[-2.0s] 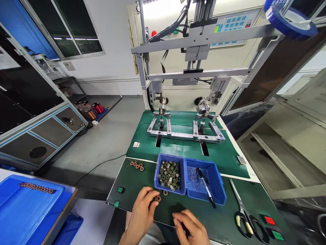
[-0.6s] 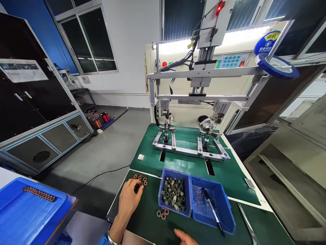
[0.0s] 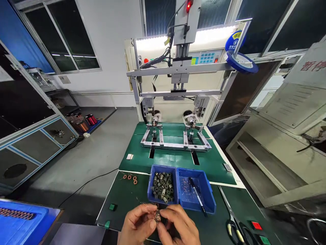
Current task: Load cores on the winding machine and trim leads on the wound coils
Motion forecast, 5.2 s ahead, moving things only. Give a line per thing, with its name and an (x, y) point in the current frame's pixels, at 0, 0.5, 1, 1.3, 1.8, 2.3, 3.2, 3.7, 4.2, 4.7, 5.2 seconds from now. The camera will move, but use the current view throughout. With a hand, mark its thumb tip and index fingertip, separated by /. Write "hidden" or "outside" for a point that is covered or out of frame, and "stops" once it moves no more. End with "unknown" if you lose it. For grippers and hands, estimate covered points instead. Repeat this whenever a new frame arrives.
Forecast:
scissors with black and cream handles: (232, 218) (232, 218) (232, 218) (232, 218) (232, 218) (232, 218) (235, 218) (233, 220) (247, 224) (248, 224) (230, 226)
copper-wound ring coil: (157, 217) (170, 224) (175, 232) (182, 238) outside (197, 240) (193, 230) (197, 234) (192, 229) (188, 208) (193, 201)
left hand: (154, 222)/(153, 209) (166, 222)/(167, 213) (170, 223)/(181, 216) (185, 233)/(188, 242) (195, 238)/(197, 243) (198, 239)/(197, 225) (192, 218)/(193, 225) (199, 232)/(198, 220) (193, 221)/(193, 227) (189, 200)/(185, 202) (201, 194)/(196, 200)
right hand: (160, 218)/(158, 214) (175, 227)/(173, 226) (177, 224)/(173, 232) (182, 224)/(181, 234) (192, 225)/(194, 236) (196, 228)/(195, 238) (233, 224)/(231, 224) (240, 231)/(236, 225) (251, 232)/(247, 225) (254, 230)/(246, 222) (241, 242)/(227, 224)

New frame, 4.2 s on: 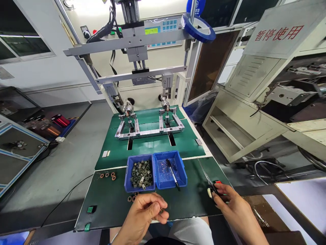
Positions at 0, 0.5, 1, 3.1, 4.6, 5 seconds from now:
scissors with black and cream handles: (211, 185) (210, 187) (194, 194) (199, 179) stops
copper-wound ring coil: (160, 210) (157, 191) (163, 183) (111, 189) stops
copper-wound ring coil: (101, 176) (101, 176) (101, 176) (101, 176) (165, 217) (159, 203)
left hand: (160, 202)/(163, 206) (156, 184)/(156, 186) (169, 175)/(166, 181) (102, 175)/(102, 174) (166, 208)/(168, 212) (158, 196)/(160, 198)
right hand: (213, 191)/(212, 186) (213, 191)/(209, 185) (203, 203)/(193, 193) (201, 185)/(201, 181) (161, 193)/(159, 201) (204, 184)/(202, 183)

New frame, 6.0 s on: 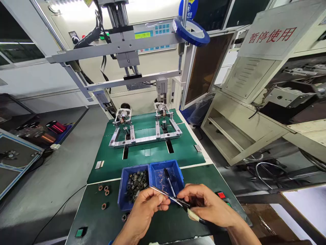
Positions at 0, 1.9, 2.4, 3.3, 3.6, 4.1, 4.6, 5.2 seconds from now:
scissors with black and cream handles: (181, 203) (184, 217) (184, 217) (184, 217) (184, 217) (200, 189) (209, 206) (177, 203)
copper-wound ring coil: (157, 205) hidden (97, 213) stops
copper-wound ring coil: (100, 188) (106, 215) outside outside outside outside (150, 221) (154, 203)
left hand: (166, 193)/(165, 198) (102, 218)/(106, 208) outside outside/(149, 233) outside (149, 234)/(151, 234) (151, 212)/(153, 214) (163, 191)/(162, 195)
right hand: (192, 213)/(179, 203) (173, 211)/(168, 205) outside outside outside (203, 194)/(200, 191) (214, 212)/(205, 196) (187, 215)/(174, 203)

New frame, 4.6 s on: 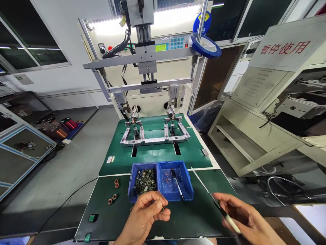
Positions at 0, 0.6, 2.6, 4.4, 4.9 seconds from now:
scissors with black and cream handles: (216, 203) (187, 194) (202, 196) stops
copper-wound ring coil: (161, 208) (164, 196) hidden (112, 205) (112, 205)
copper-wound ring coil: (117, 185) (117, 185) (131, 208) (113, 193) (113, 193)
left hand: (163, 201)/(163, 205) (174, 185)/(170, 190) (128, 207)/(131, 200) unknown
right hand: (221, 211)/(212, 197) (194, 211)/(181, 199) (177, 206)/(174, 205) (152, 243)/(144, 236) (158, 235)/(154, 233)

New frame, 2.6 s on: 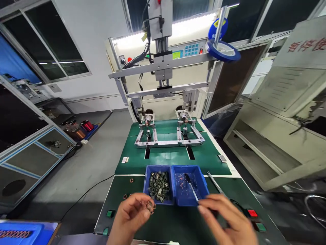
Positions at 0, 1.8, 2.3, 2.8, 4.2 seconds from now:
scissors with black and cream handles: (220, 191) (220, 191) (220, 191) (220, 191) (209, 194)
copper-wound ring coil: (150, 207) (129, 192) stops
copper-wound ring coil: (131, 180) hidden hidden (175, 238) (180, 198)
right hand: (197, 211)/(193, 210) (173, 243)/(164, 236) (179, 236)/(173, 235) (182, 211)/(177, 209) (216, 214)/(200, 201)

